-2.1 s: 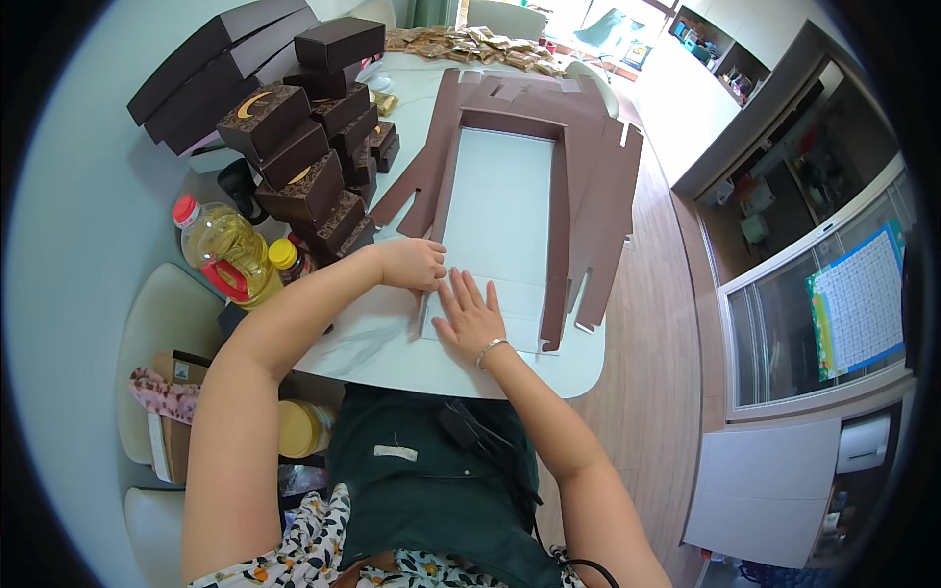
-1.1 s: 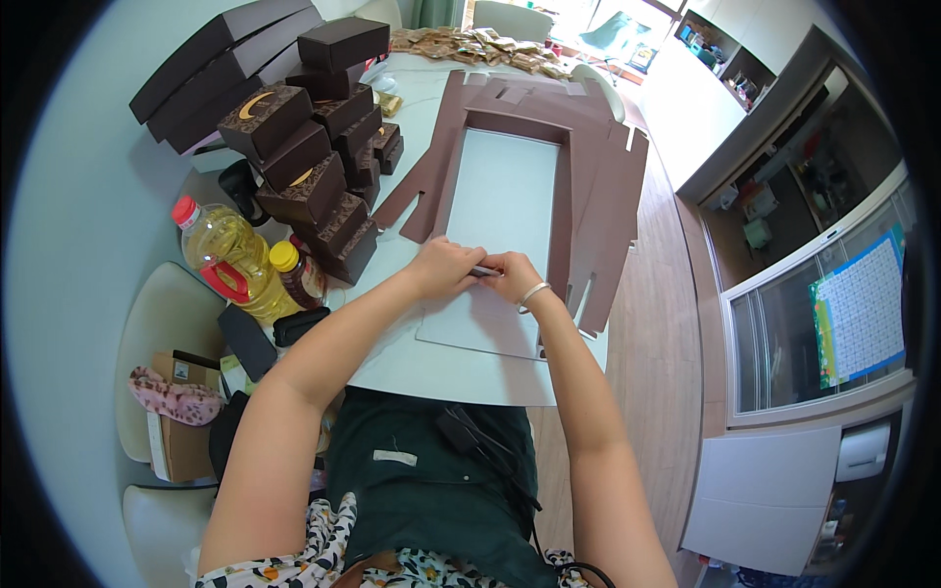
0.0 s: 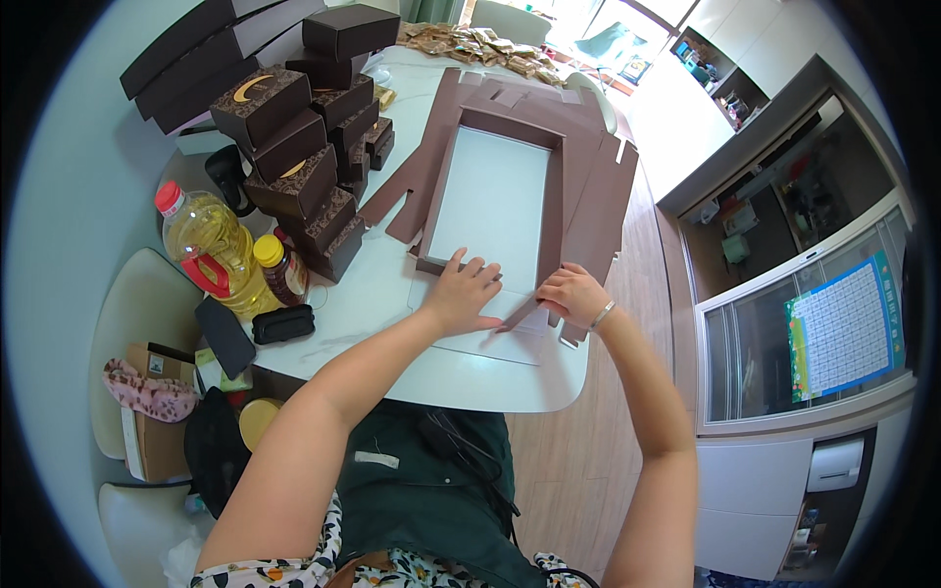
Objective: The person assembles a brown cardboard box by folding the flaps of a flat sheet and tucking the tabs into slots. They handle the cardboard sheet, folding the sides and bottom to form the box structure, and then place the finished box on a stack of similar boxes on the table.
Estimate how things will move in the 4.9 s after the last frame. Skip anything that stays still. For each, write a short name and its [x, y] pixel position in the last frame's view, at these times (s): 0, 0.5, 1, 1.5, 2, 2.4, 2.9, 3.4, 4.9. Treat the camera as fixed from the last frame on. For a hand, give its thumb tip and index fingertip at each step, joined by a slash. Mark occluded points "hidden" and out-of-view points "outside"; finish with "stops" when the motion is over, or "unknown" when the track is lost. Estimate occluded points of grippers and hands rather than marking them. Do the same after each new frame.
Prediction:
left hand: [499, 321]/[494, 285] [477, 279]/[484, 261] [469, 275]/[464, 262] [469, 276]/[464, 267] [470, 279]/[465, 267] [472, 278]/[476, 256] [482, 275]/[481, 269] [482, 275]/[477, 270] [479, 283]/[482, 279]
right hand: [545, 309]/[541, 300] [528, 290]/[529, 266] [512, 278]/[516, 270] [524, 263]/[523, 257] [518, 274]/[514, 270] [501, 278]/[505, 273] [551, 310]/[537, 291] [522, 288]/[529, 280] [529, 273]/[520, 273]

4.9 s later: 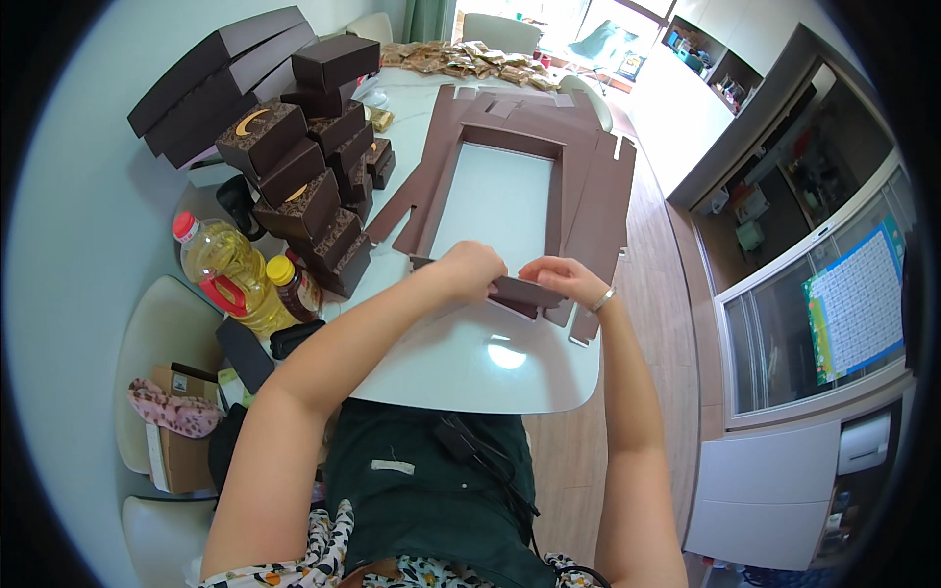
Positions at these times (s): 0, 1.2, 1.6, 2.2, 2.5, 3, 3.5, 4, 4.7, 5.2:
brown cardboard box with white inside: [496, 210] [504, 191] [506, 196] [498, 206] [500, 209] [524, 222] [524, 224] [522, 229] [512, 231] [501, 236]
left hand: [486, 289]/[488, 285] [483, 272]/[497, 235] [482, 275]/[475, 260] [470, 282]/[462, 267] [465, 278]/[463, 270] [463, 301]/[474, 287] [455, 305]/[469, 280] [453, 310]/[474, 281] [483, 326]/[473, 313] [464, 333]/[454, 317]
right hand: [533, 276]/[524, 276] [517, 272]/[525, 250] [517, 286]/[519, 270] [542, 303]/[535, 295] [542, 300]/[534, 300] [472, 306]/[477, 293] [472, 309]/[475, 299] [470, 317]/[470, 309] [515, 324]/[512, 320] [551, 335]/[544, 332]

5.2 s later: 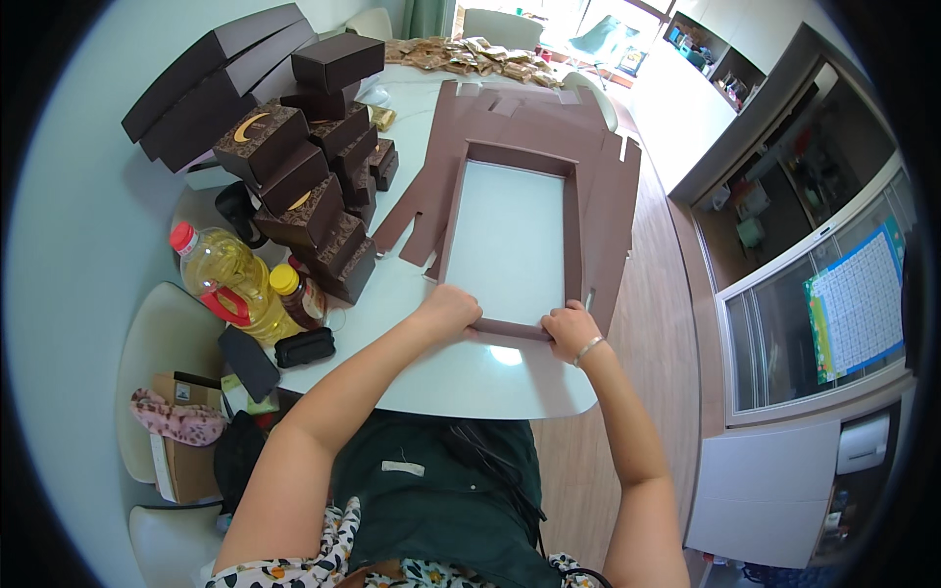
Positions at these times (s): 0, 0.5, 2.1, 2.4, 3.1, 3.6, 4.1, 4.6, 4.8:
brown cardboard box with white inside: [509, 238] [507, 242] outside [190, 8] [190, 62] [189, 49] stops
flat brown and white cardboard sheet: [440, 191] [440, 191] [440, 191] [440, 191] [440, 191] [440, 191] [524, 209] [514, 204] [538, 188]
left hand: [471, 336]/[462, 321] [468, 341]/[461, 316] [142, 8]/[164, 6] unknown
right hand: [558, 338]/[551, 334] [550, 346]/[548, 321] outside outside [203, 9]/[248, 20] outside/[421, 11] [601, 321]/[612, 327] [644, 279]/[635, 271] [686, 234]/[671, 216]

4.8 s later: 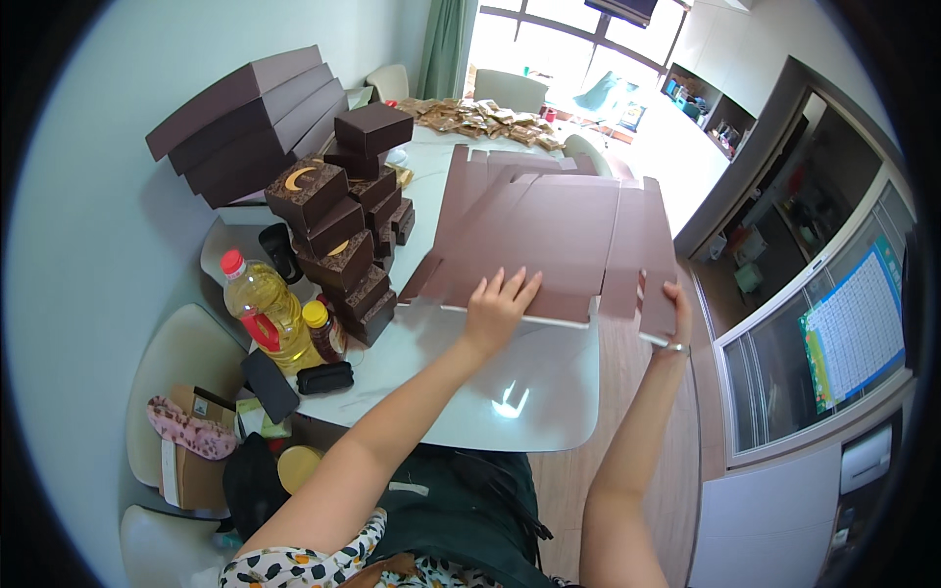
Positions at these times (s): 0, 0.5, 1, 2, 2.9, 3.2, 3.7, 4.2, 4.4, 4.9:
flat brown and white cardboard sheet: [537, 247] [635, 170] [583, 205] [539, 283] [536, 286] [534, 286] [540, 286] stops
left hand: [513, 300]/[534, 271] [569, 175]/[577, 149] [511, 258]/[512, 253] [560, 399]/[566, 406] [448, 310]/[430, 306] [452, 311]/[437, 298] [458, 301]/[459, 274] [455, 311]/[450, 276] [477, 313]/[458, 270] [461, 315]/[457, 271]
right hand: [668, 282]/[655, 267] [698, 162]/[687, 144] [582, 281]/[597, 247] [632, 355]/[643, 343] [457, 302]/[466, 278] [466, 306]/[471, 283] [467, 305]/[470, 283] [470, 278]/[474, 256] [470, 277]/[473, 256] [470, 261]/[474, 243]

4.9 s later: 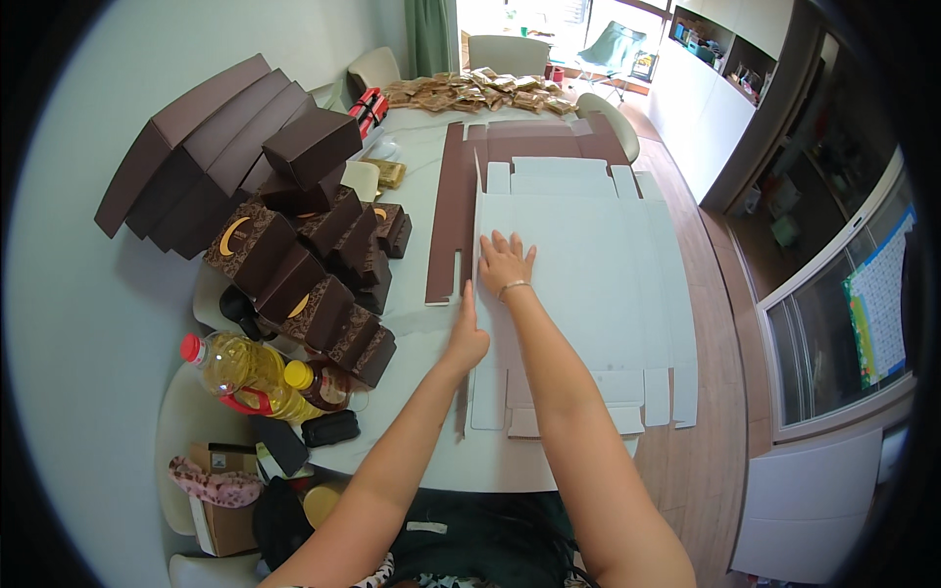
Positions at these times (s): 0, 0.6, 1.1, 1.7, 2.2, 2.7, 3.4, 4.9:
left hand: [478, 332]/[468, 280] [507, 333]/[489, 284] [531, 330]/[502, 289] [530, 338]/[503, 290] [530, 337]/[505, 291] [531, 339]/[505, 291] [530, 340]/[505, 294] [499, 340]/[485, 326]
right hand: [484, 262]/[486, 239] [502, 232]/[504, 217] [505, 252]/[497, 229] [472, 263]/[501, 230] [479, 261]/[492, 229] [475, 262]/[492, 229] unknown

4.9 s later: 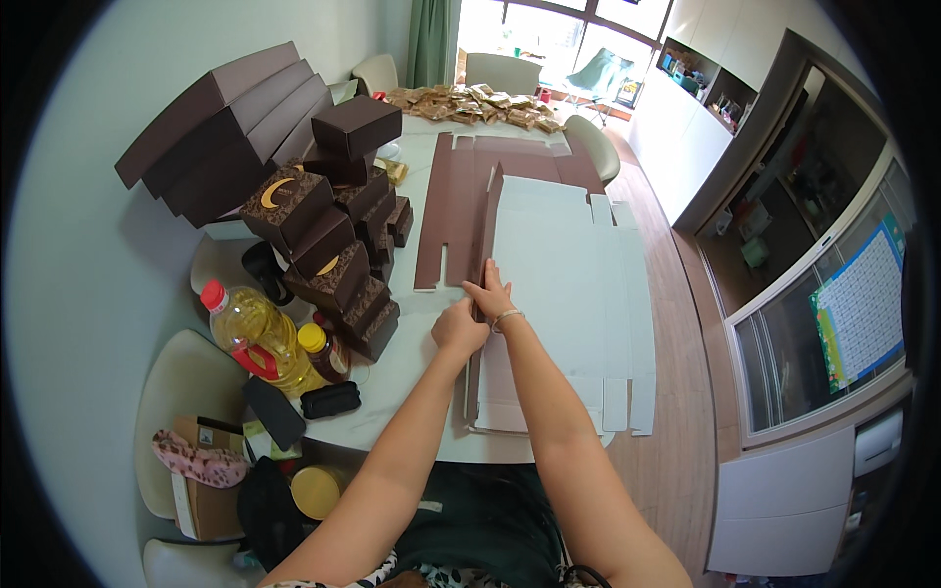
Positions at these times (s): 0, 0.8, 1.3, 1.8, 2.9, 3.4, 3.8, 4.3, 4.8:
left hand: [489, 324]/[476, 313] [498, 330]/[489, 308] [499, 341]/[490, 312] [499, 338]/[489, 308] [494, 346]/[487, 306] [492, 342]/[481, 301] [486, 338]/[474, 299] [485, 332]/[472, 296] [480, 337]/[468, 292]
right hand: [461, 283]/[489, 258] [497, 253]/[505, 236] [499, 231]/[504, 219] [500, 226]/[513, 212] [492, 252]/[502, 237] [483, 407]/[481, 378] [465, 407]/[474, 378] [470, 407]/[478, 375] [512, 387]/[492, 366]

